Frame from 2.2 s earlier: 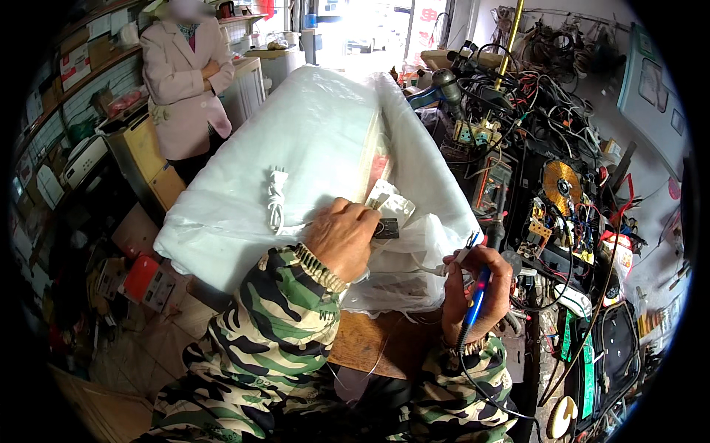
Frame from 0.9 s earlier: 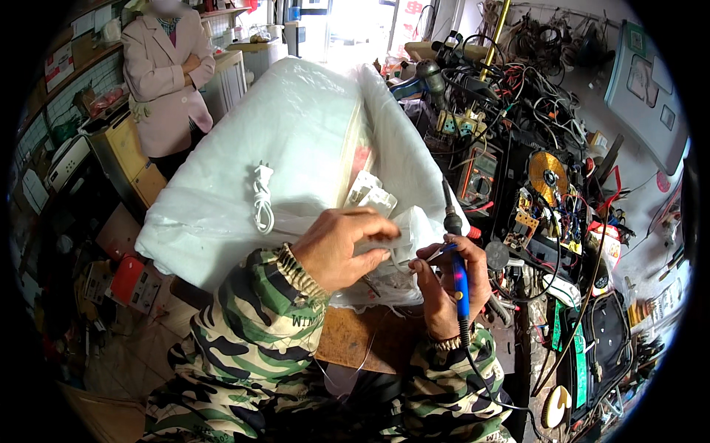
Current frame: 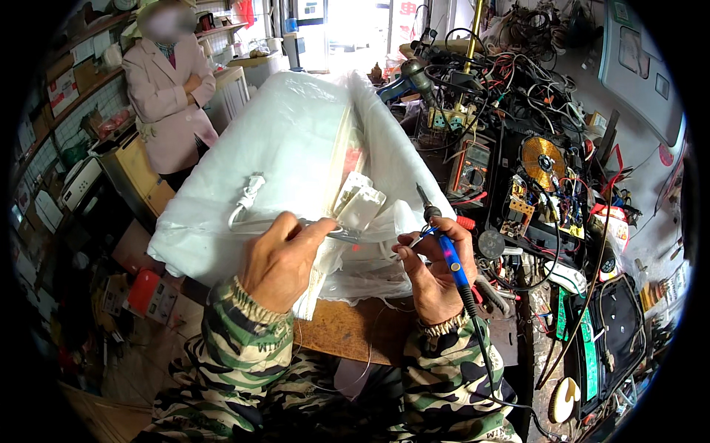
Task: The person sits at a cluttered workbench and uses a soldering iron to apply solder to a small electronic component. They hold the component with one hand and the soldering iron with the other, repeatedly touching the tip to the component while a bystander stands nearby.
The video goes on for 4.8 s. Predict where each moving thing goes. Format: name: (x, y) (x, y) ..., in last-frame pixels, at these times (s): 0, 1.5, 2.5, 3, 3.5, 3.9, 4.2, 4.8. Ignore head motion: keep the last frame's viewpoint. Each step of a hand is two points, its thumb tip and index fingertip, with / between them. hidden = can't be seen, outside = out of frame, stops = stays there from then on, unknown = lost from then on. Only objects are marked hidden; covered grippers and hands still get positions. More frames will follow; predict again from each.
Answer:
blue-handled soldering iron: (444, 241) (417, 240) (418, 237) (419, 237) (414, 239) (411, 239) (410, 240) (416, 238)
small green circuit board: hidden (344, 190) (347, 196) (354, 200) stops
white cable with blue wire end: (406, 247) (362, 232) (374, 236) (375, 232) (372, 233) stops
left hand: (311, 240)/(324, 223) (360, 225)/(359, 217) (346, 203)/(350, 173) (344, 205)/(357, 191) (346, 216)/(360, 198) (362, 230)/(362, 199) (364, 228)/(361, 199) (362, 223)/(358, 203)
right hand: (404, 251)/(434, 222) (397, 224)/(400, 205) (373, 242)/(398, 222) (376, 237)/(400, 220) (373, 241)/(394, 224) (370, 241)/(391, 227) (368, 242)/(390, 225) (372, 241)/(396, 226)

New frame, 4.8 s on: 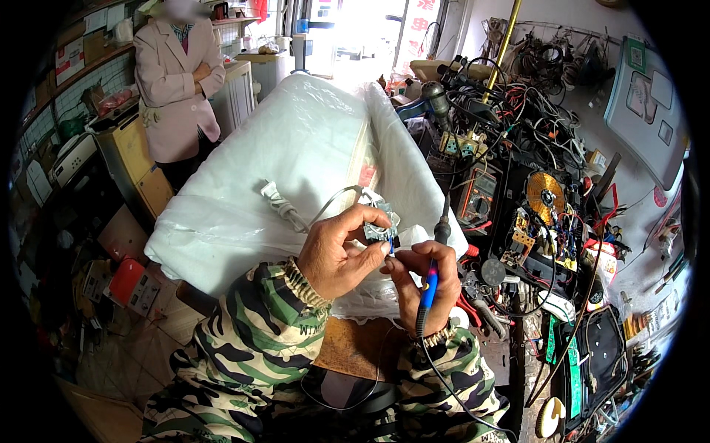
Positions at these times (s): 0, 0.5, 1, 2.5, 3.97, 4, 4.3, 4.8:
blue-handled soldering iron: (435, 264) (436, 268) (434, 268) (419, 267) (457, 252) stops
white cable with blue wire end: (392, 256) (395, 255) (396, 252) (386, 255) (385, 274) stops
left hand: (388, 246)/(384, 225) (394, 249)/(392, 204) (396, 251)/(394, 203) (383, 247)/(384, 201) stops
right hand: (391, 263)/(417, 251) (396, 264)/(421, 252) (395, 261)/(418, 256) (386, 268)/(398, 258) (462, 248)/(457, 242) (463, 248)/(459, 242) (457, 248)/(453, 241) (458, 248)/(453, 240)

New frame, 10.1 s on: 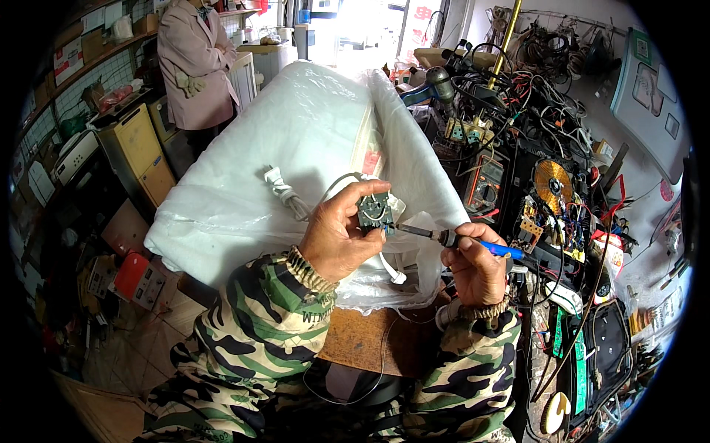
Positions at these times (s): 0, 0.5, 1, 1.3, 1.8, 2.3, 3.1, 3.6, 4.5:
right hand: (466, 240)/(462, 231) (466, 241)/(460, 232) (465, 242)/(460, 234) (465, 242)/(460, 232) (479, 238)/(472, 227) (487, 237)/(479, 227) (469, 244)/(463, 233) stops

